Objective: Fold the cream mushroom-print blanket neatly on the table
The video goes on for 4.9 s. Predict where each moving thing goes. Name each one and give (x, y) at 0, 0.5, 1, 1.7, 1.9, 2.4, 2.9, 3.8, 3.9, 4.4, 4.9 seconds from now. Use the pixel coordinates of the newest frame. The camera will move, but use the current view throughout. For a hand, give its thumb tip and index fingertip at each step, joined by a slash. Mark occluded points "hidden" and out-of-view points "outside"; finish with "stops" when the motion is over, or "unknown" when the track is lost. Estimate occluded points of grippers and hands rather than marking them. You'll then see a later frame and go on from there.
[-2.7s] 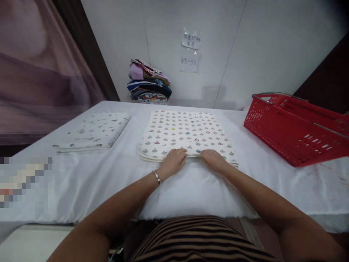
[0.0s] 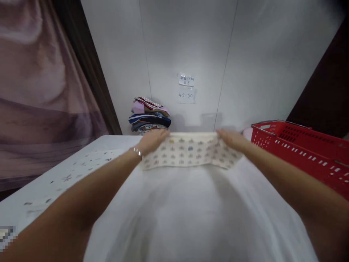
cream mushroom-print blanket: (189, 150) (185, 151) (187, 169) (189, 174) (188, 174) (189, 176) (188, 178) (188, 182) (187, 183) (186, 182) (184, 182)
left hand: (159, 141)/(167, 137) (156, 167)/(167, 164) (159, 205)/(168, 200) (166, 210)/(171, 207) (165, 212)/(168, 210) (136, 206)/(141, 205) (128, 210)/(133, 199) (133, 208)/(131, 211) (132, 208)/(132, 214) (130, 216)/(131, 219) (129, 214)/(129, 218)
right hand: (224, 140)/(216, 134) (226, 165)/(218, 163) (231, 204)/(221, 198) (223, 211)/(214, 205) (203, 211)/(195, 206) (187, 213)/(178, 213) (183, 220)/(174, 219) (138, 207)/(139, 213) (139, 206)/(138, 210) (138, 212)/(137, 215) (134, 214)/(134, 215)

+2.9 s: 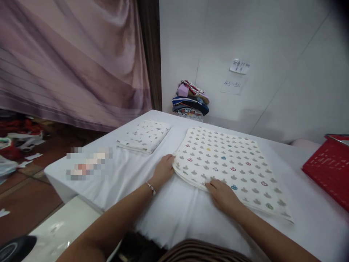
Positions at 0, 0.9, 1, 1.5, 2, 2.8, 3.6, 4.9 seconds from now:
left hand: (173, 167)/(177, 161) (178, 167)/(175, 168) (177, 166)/(176, 171) (175, 171)/(175, 173) (175, 169)/(175, 172) stops
right hand: (215, 192)/(206, 188) (182, 167)/(181, 172) (182, 167)/(180, 169) (181, 171)/(179, 173) (178, 171)/(178, 172) (187, 163)/(188, 166) (184, 167)/(185, 169) (178, 172)/(174, 171)

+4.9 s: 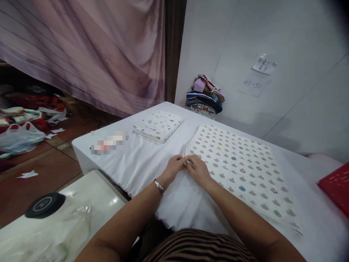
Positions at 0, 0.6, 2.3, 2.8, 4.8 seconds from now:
cream mushroom-print blanket: (238, 163) (237, 162) (233, 157) (236, 165) (229, 151)
left hand: (189, 157)/(185, 161) (184, 167)/(184, 166) (181, 164)/(179, 162) (180, 164)/(179, 162) (176, 169)/(173, 166)
right hand: (188, 163)/(185, 161) (194, 151)/(185, 150) (185, 151)/(182, 152) (190, 167)/(186, 164) unknown

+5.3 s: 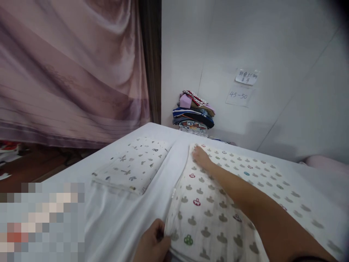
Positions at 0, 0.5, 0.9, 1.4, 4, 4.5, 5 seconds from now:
cream mushroom-print blanket: (245, 191) (247, 203) (255, 214) (259, 218) (247, 205) (251, 208) (265, 221)
right hand: (193, 152)/(193, 148) (191, 201)/(190, 185) (188, 237)/(185, 208) outside (340, 246)/(338, 244) outside outside

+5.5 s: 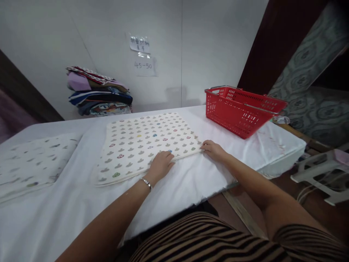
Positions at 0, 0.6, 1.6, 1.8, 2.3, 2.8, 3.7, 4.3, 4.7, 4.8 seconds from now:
left hand: (173, 162)/(174, 161) (197, 149)/(193, 146) (201, 146)/(201, 148) (202, 146)/(201, 149) (195, 149)/(198, 150) (183, 153)/(186, 153) (192, 157)/(193, 159) stops
right hand: (206, 151)/(199, 149) (201, 145)/(196, 143) (204, 146)/(207, 145) (205, 145)/(207, 144) (205, 147)/(207, 145) (206, 149)/(207, 147) (206, 149)/(207, 146) (204, 154)/(199, 152) (201, 155)/(197, 154) (202, 155)/(197, 155)

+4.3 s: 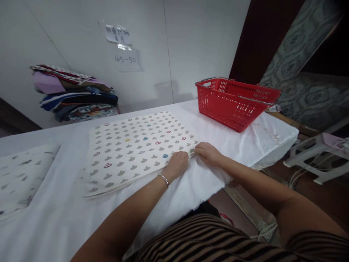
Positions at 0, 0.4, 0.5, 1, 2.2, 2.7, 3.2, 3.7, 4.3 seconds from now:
left hand: (186, 159)/(187, 161) (185, 159)/(187, 159) (185, 159)/(187, 159) (184, 158)/(185, 155) (163, 166)/(166, 167) (163, 165)/(165, 167) (163, 169)/(164, 172) (163, 173)/(165, 175) (163, 173)/(167, 172)
right hand: (199, 153)/(194, 152) (196, 155)/(192, 154) (197, 155)/(192, 154) (189, 158)/(187, 157) (188, 156)/(185, 156) (189, 156)/(185, 156) (187, 157)/(184, 157) (187, 159)/(185, 159) (179, 164)/(175, 163)

